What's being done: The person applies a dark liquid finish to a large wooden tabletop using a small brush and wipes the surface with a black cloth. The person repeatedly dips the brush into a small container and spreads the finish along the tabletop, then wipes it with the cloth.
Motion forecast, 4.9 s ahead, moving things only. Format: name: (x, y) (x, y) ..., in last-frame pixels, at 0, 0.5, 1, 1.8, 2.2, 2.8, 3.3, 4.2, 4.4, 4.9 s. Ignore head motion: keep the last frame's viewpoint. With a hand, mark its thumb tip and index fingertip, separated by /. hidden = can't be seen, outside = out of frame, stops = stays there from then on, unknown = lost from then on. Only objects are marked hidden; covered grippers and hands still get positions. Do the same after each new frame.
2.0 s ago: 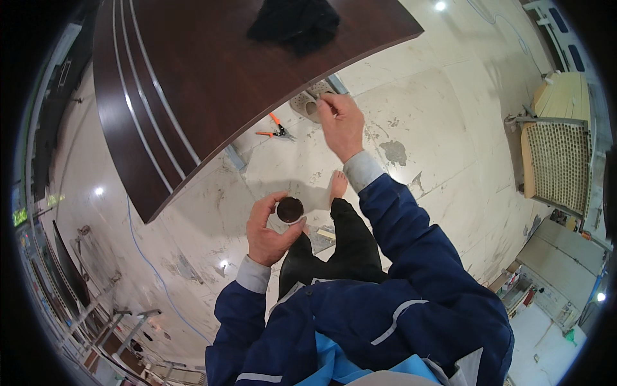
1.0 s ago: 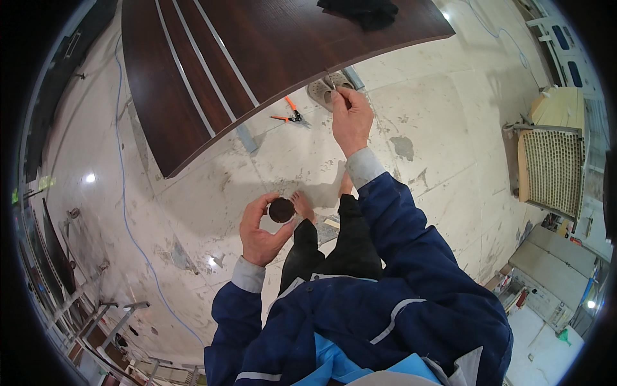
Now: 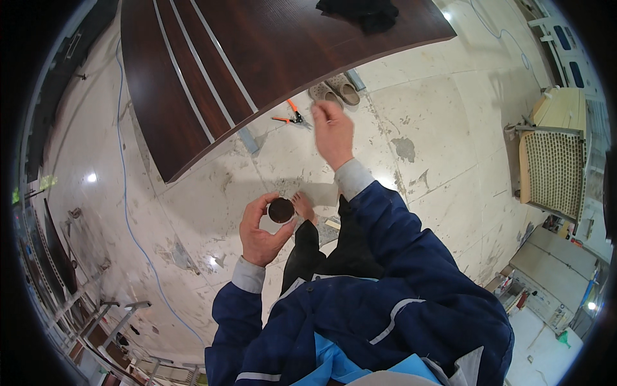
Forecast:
small white cup of dark finish: (281, 210) (305, 189) (352, 144) (359, 137) (262, 123) (212, 153) (188, 189) (158, 214) (170, 236) (195, 237)
small thin brush: (312, 98) (362, 74) (433, 45) (348, 88) (248, 85) (195, 124) (154, 152) (151, 182) (171, 196) (286, 117)
black cloth: (360, 11) (360, 11) (360, 11) (360, 11) (360, 11) (434, 45) (312, 92) (184, 73) stops
left hand: (292, 221)/(275, 195) (317, 201)/(302, 173) (361, 159)/(350, 128) (369, 157)/(360, 118) (274, 144)/(266, 102) (228, 167)/(209, 132) (207, 201)/(182, 164) (167, 232)/(160, 197) (174, 254)/(174, 220) (198, 253)/(200, 220)
right hand: (312, 110)/(313, 107) (365, 83)/(367, 84) (435, 54)/(434, 56) (354, 106)/(343, 108) (293, 44)/(296, 28) (429, 40)/(432, 38) (327, 87)/(324, 71) (168, 133)/(181, 115) (176, 207)/(173, 198) (281, 130)/(285, 128)

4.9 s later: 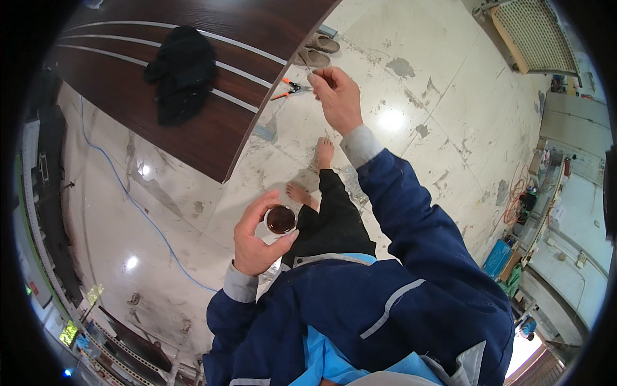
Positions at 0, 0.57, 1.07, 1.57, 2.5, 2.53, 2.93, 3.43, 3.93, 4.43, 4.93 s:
small white cup of dark finish: (281, 220) (276, 213) (275, 214) (271, 190) (254, 203) (254, 203) (261, 203) (261, 202) (260, 204) (257, 213) (251, 224)
small thin brush: (307, 66) (290, 81) (279, 97) (286, 155) (285, 144) (288, 135) (280, 107) (298, 77) (287, 98) (274, 115) (263, 136)
left hand: (291, 235)/(277, 199) (287, 228)/(274, 195) (287, 229)/(272, 195) (281, 201)/(265, 178) (267, 210)/(244, 188) (267, 209)/(244, 187) (275, 213)/(253, 188) (274, 212)/(253, 187) (273, 214)/(252, 190) (271, 221)/(250, 198) (264, 232)/(242, 210)
right hand: (309, 78)/(310, 77) (292, 88)/(294, 86) (287, 103)/(289, 99) (303, 157)/(303, 151) (297, 153)/(295, 148) (298, 143)/(296, 139) (290, 117)/(292, 111) (306, 86)/(309, 82) (295, 107)/(297, 103) (285, 123)/(287, 117) (274, 141)/(273, 137)

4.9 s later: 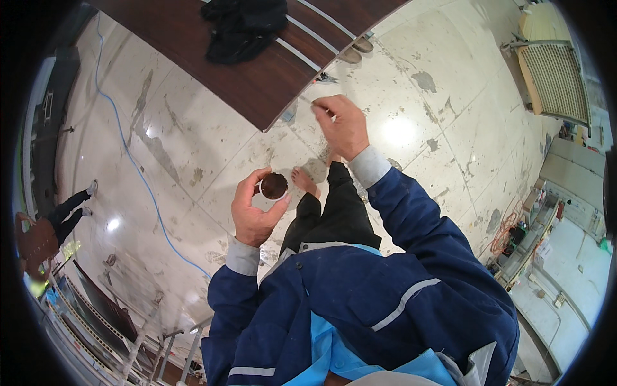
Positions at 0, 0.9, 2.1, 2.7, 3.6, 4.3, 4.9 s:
small white cup of dark finish: (274, 186) (266, 200) (266, 200) stops
small thin brush: (308, 100) (283, 131) (280, 137) (281, 136) (283, 131) stops
left hand: (286, 198)/(267, 170) (278, 210)/(259, 184) (277, 208)/(258, 183) stops
right hand: (317, 108)/(317, 104) (295, 138)/(295, 132) (291, 146)/(291, 142) (293, 146)/(292, 143) (296, 138)/(294, 134) stops

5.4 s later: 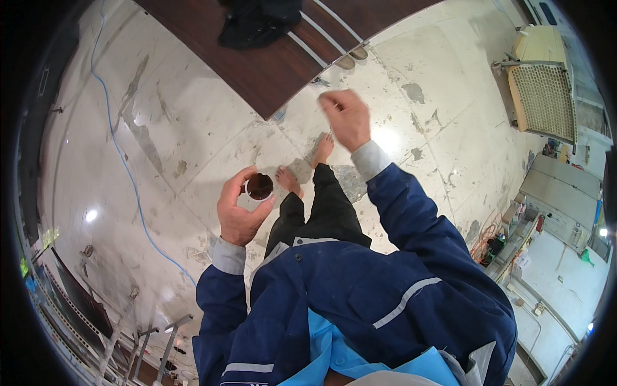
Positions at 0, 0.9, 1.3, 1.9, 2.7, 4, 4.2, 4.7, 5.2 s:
small white cup of dark finish: (259, 187) (237, 230) (219, 216) (164, 130) (138, 136) (193, 121) (194, 126) (195, 120) (178, 120)
small thin brush: (317, 96) (201, 198) (182, 186) (150, 91) (143, 88) (207, 148) (187, 141) (192, 142) (267, 143)
black cloth: (258, 19) (251, 7) (274, 87) (293, 98) (249, 8) stops
left hand: (272, 199)/(255, 170) (254, 242)/(231, 211) (235, 228)/(210, 194) (171, 148)/(167, 108) (138, 158)/(149, 117) (182, 127)/(208, 115) (183, 132)/(208, 120) (185, 129)/(210, 113) (169, 131)/(194, 114)
right hand: (323, 102)/(324, 98) (241, 21)/outside (288, 86)/(282, 83) (297, 114)/(297, 101) (210, 39)/(228, 35) (197, 162)/(203, 162) (184, 155)/(188, 154) (192, 159)/(196, 158) (257, 155)/(261, 156)

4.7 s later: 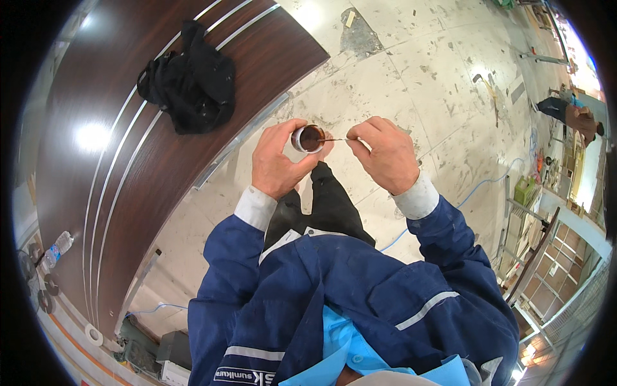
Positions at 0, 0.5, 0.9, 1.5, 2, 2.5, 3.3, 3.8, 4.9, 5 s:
small white cup of dark finish: (309, 139) (303, 164) (305, 163) (301, 165) (290, 176) (275, 191) (277, 226) (254, 246) (217, 280) (217, 280)
small thin brush: (335, 140) (345, 68) (344, 66) (342, 66) (317, 85) (309, 94) (280, 105) (247, 136) (237, 145) (232, 149)
left hand: (317, 152)/(306, 121) (312, 175)/(299, 145) (313, 176)/(301, 145) (308, 177)/(296, 148) (298, 187)/(286, 158) (284, 204)/(271, 175) (289, 235)/(270, 211) (265, 254)/(247, 232) (227, 285)/(210, 268) unknown
right hand: (353, 141)/(354, 137) (356, 79)/(357, 76) (354, 75)/(353, 71) (352, 79)/(351, 76) (329, 92)/(330, 87) (310, 105)/(311, 100) (284, 116)/(283, 112) (259, 140)/(259, 137) (245, 151)/(248, 147) (241, 155)/(243, 151)

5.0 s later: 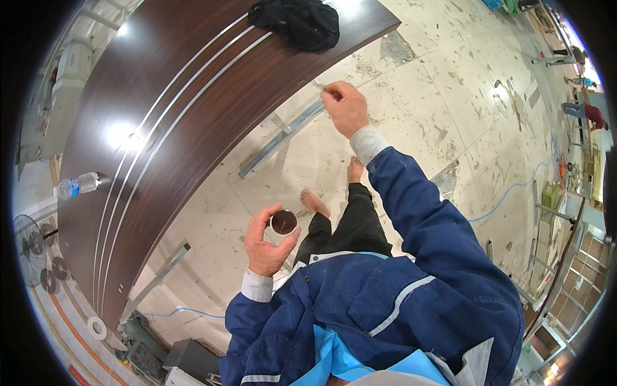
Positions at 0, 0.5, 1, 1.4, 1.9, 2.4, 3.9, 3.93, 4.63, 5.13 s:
small white cup of dark finish: (283, 222) (278, 226) (298, 205) (326, 175) (328, 165) (280, 203) (241, 254) (240, 254) (265, 226) (301, 177)
small thin brush: (319, 87) (324, 87) (345, 67) (356, 61) (349, 64) (338, 74) (275, 131) (283, 124) (350, 63) (371, 49)
right hand: (328, 92)/(328, 91) (326, 90)/(327, 91) (346, 75)/(347, 75) (364, 64)/(363, 64) (354, 71)/(353, 72) (335, 84)/(336, 84) (276, 135)/(278, 134) (285, 127)/(287, 126) (353, 69)/(352, 71) (373, 55)/(372, 56)

